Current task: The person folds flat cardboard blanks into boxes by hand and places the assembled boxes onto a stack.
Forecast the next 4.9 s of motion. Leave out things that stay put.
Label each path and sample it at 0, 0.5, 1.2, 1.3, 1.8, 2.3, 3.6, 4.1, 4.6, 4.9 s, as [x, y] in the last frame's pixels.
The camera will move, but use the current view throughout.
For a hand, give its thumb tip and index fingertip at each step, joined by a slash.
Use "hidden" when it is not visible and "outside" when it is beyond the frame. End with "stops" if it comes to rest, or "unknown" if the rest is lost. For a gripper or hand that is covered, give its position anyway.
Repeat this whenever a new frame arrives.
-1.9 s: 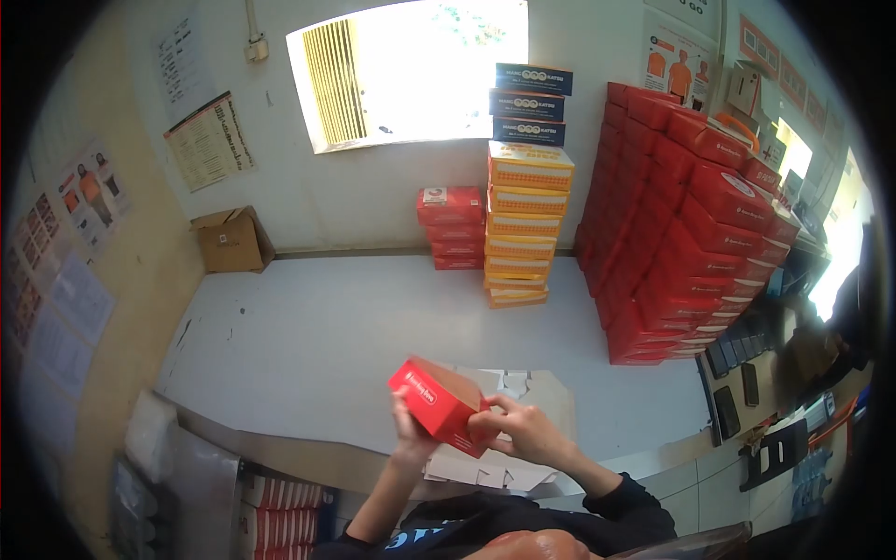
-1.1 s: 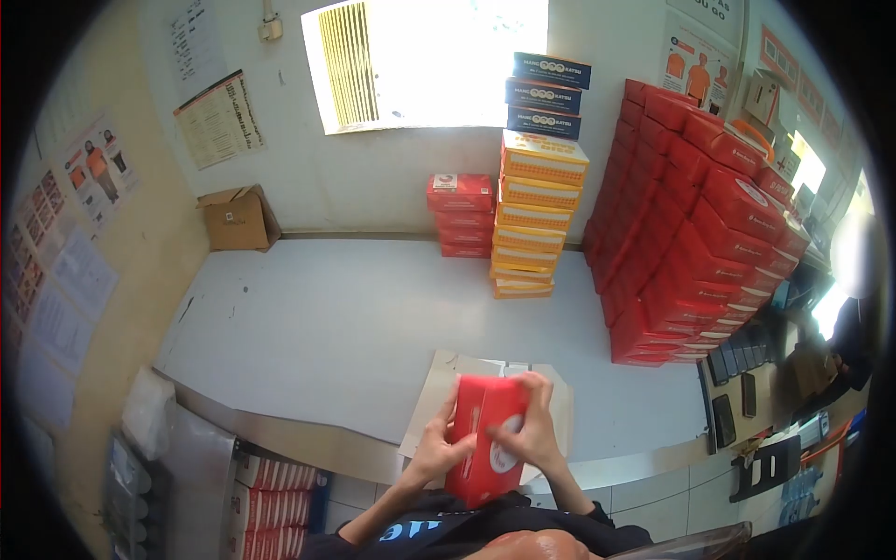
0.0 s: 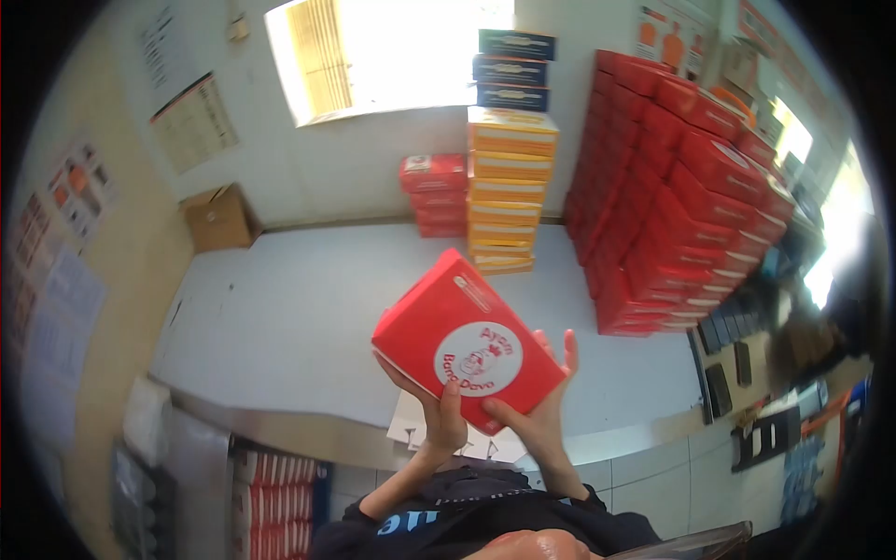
red cardboard meal box: [469, 343] [701, 148] [729, 134] stops
red cardboard meal box: [469, 434] [469, 434] [469, 434] [480, 367] [420, 277] [392, 339] [384, 313] [416, 315] [385, 295] [377, 301]
left hand: [442, 378]/[376, 348] [580, 434]/[531, 353] [392, 381]/[395, 338] [405, 366]/[402, 340] [448, 418]/[444, 417] [436, 452]/[460, 435] [439, 424]/[449, 390] [445, 419]/[452, 432] [419, 356]/[409, 335] [410, 348]/[410, 335]
right hand: [482, 412]/[566, 331] [712, 211]/[735, 152] [446, 449]/[441, 420] [453, 449]/[446, 434] [562, 361]/[564, 342] [488, 434]/[468, 404] [479, 345]/[474, 328] [518, 388]/[497, 380] [456, 401]/[467, 378] [491, 354]/[489, 347]

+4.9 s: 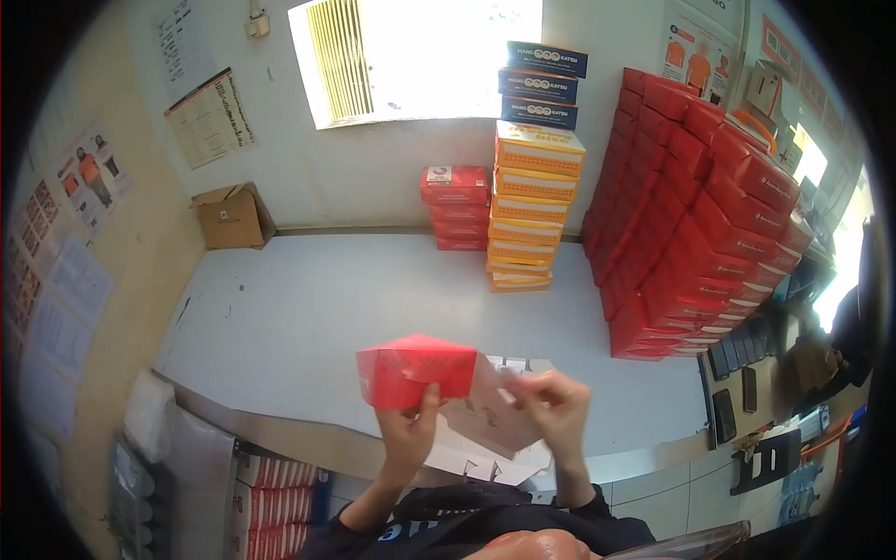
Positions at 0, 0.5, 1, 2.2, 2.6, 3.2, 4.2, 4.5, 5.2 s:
red cardboard meal box: [437, 385] [436, 391] [477, 492] [445, 391] [488, 404] [489, 454] [597, 376] [642, 369] [639, 378]
red cardboard meal box: [490, 441] [490, 441] [490, 441] [490, 441] [490, 441] [490, 441] [490, 441] [490, 441] [473, 399]
left hand: [433, 379]/[433, 366] [451, 405]/[451, 388] [450, 504]/[500, 398] [416, 380]/[471, 375] [455, 414]/[471, 389] [502, 459]/[496, 405] [557, 425]/[540, 403] [487, 383]/[465, 364] [476, 421]/[484, 398]
right hand: [514, 387]/[511, 379] [484, 428]/[496, 392] [548, 450]/[513, 430] [478, 422]/[488, 392] [490, 413]/[507, 365] [496, 444]/[509, 396] [568, 433]/[589, 388] [635, 399]/[638, 380] [484, 430]/[480, 429]

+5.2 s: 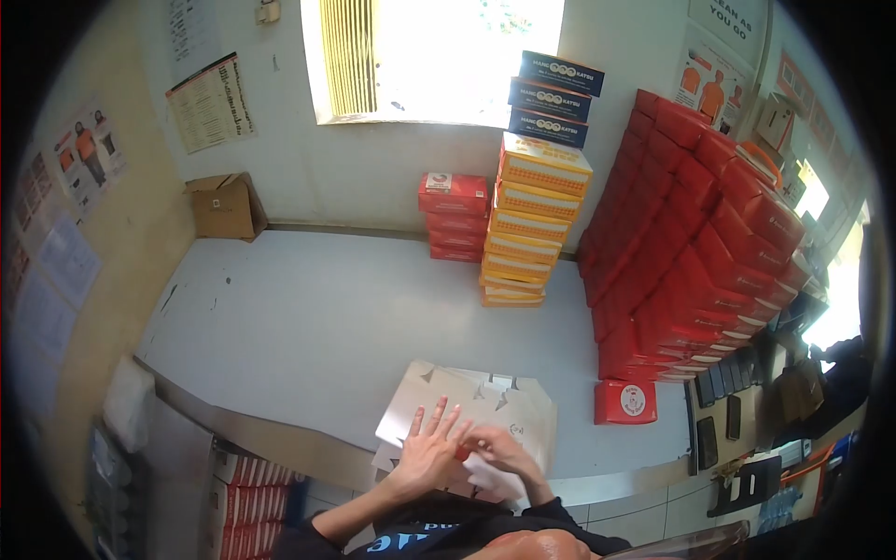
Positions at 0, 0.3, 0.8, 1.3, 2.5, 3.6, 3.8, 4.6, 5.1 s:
red cardboard meal box: [462, 427] [492, 447] [480, 450] [439, 412] [468, 492] [392, 392] [402, 416] [467, 494] [457, 430]
left hand: [461, 443]/[471, 420] [459, 457]/[452, 459] [439, 477]/[464, 469] [412, 395]/[414, 366] [462, 481]/[460, 473] [450, 416]/[444, 404] [470, 433]/[468, 418] [462, 518]/[514, 420] [459, 484]/[456, 405]
right hand: [468, 450]/[463, 447] [562, 419]/[567, 393] [521, 471]/[513, 453] [462, 492]/[454, 475] [498, 451]/[483, 453] [467, 453]/[467, 445] [483, 450]/[485, 440] [527, 486]/[511, 472] [519, 457]/[492, 443]

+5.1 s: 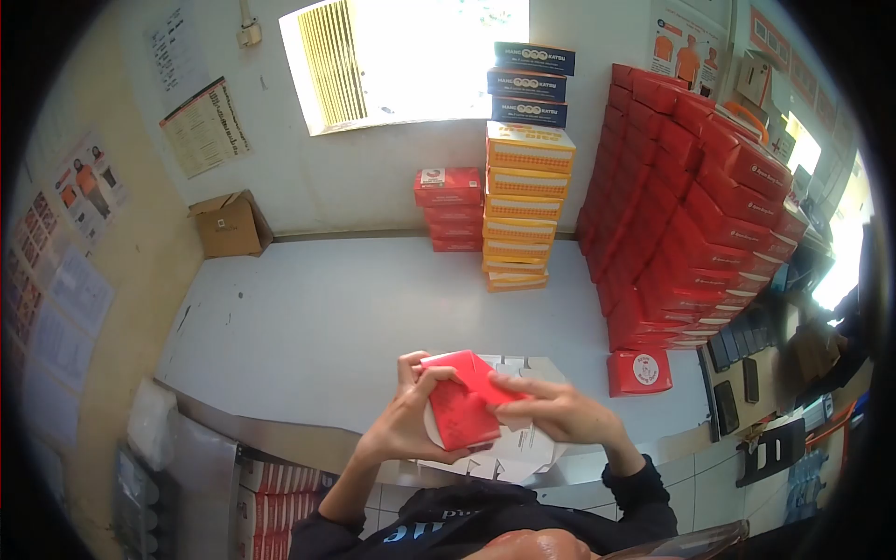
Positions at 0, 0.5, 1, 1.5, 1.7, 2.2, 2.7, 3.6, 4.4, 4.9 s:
red cardboard meal box: [465, 399] [485, 415] [492, 424] [430, 411] [442, 392] [458, 390] [491, 456] [444, 382] [644, 362] [644, 362]
red cardboard meal box: [511, 448] [511, 448] [511, 448] [511, 448] [511, 448] [511, 448] [511, 448] [511, 448] [511, 448] [482, 397]
left hand: [471, 453]/[460, 373] [474, 467]/[466, 371] [474, 470]/[472, 382] [372, 371]/[421, 359] [390, 383]/[429, 367] [424, 407]/[458, 391] [490, 448]/[479, 398] [429, 394]/[404, 377] [471, 385]/[446, 368] [458, 390]/[442, 366]
right hand: [528, 422]/[499, 407] [552, 413]/[549, 404] [546, 409]/[533, 405] [484, 468]/[452, 478] [482, 427]/[471, 415] [486, 397]/[501, 343] [480, 434]/[483, 399] [514, 421]/[574, 373] [561, 413]/[566, 395] [453, 463]/[450, 438]

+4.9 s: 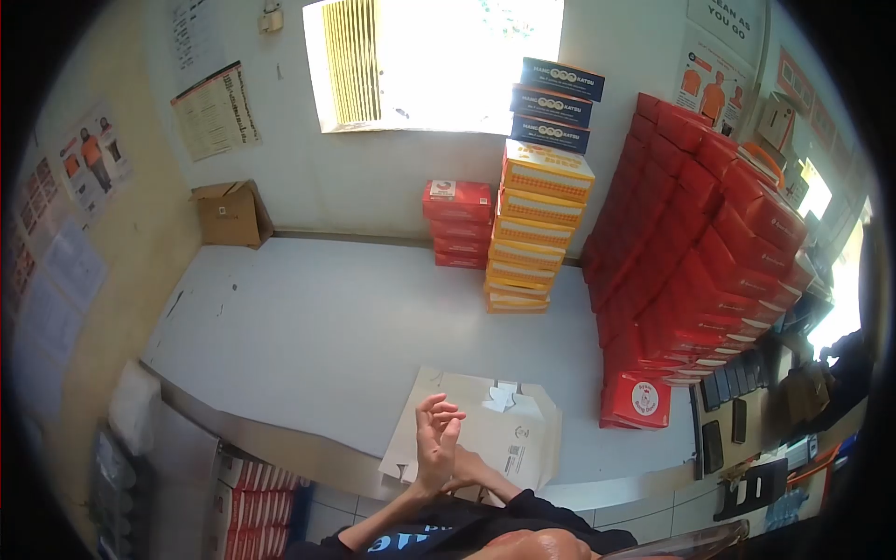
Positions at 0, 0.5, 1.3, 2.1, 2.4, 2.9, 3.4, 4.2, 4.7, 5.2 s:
red cardboard meal box: [476, 431] [423, 522] [407, 469] [354, 508] outside [422, 522] [380, 439] [372, 469] [435, 504] [449, 521]
left hand: [451, 420]/[437, 394] [450, 473]/[442, 473] [437, 428]/[444, 403] [450, 489]/[466, 464] [432, 473]/[445, 465] [461, 466]/[470, 456] [431, 408]/[422, 386] [461, 433]/[461, 417] [412, 497]/[412, 421] [436, 492]/[452, 419]
right hand: [436, 483]/[435, 458] [572, 462]/[579, 450] [467, 512]/[462, 485] [470, 428]/[473, 395] [547, 387]/[536, 386] [483, 457]/[488, 445] [473, 428]/[478, 405] [461, 453]/[473, 447] [516, 464]/[523, 441] [512, 456]/[487, 446]

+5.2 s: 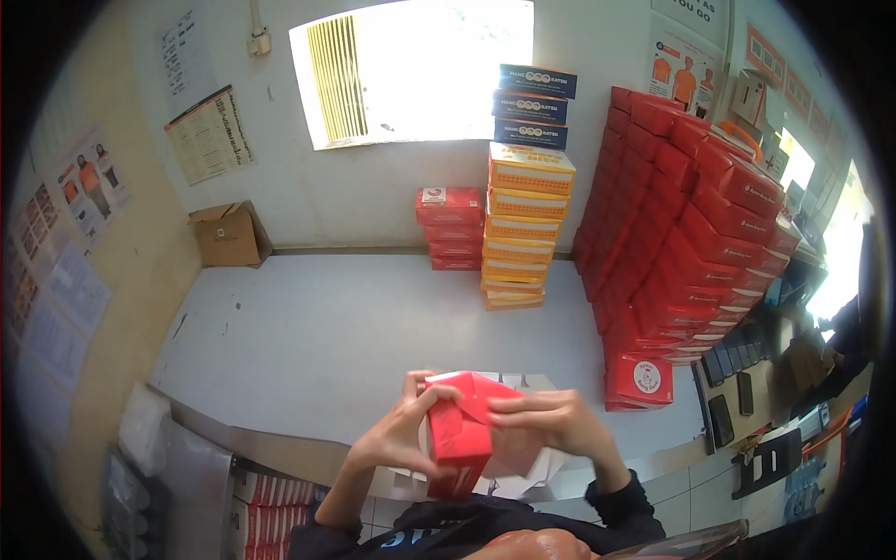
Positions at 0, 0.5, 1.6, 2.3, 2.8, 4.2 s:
red cardboard meal box: [466, 427] [462, 446] [503, 469] [593, 398] [713, 307] [633, 370]
left hand: [452, 471]/[461, 397] [418, 394]/[454, 370] [494, 460]/[484, 411] [544, 447]/[483, 402] [617, 377]/[590, 352] [401, 528]/[411, 517]
right hand: [521, 429]/[496, 418] [477, 465]/[446, 458] [485, 450]/[496, 418] [531, 480]/[561, 412] [683, 374]/[694, 364] [444, 489]/[441, 460]

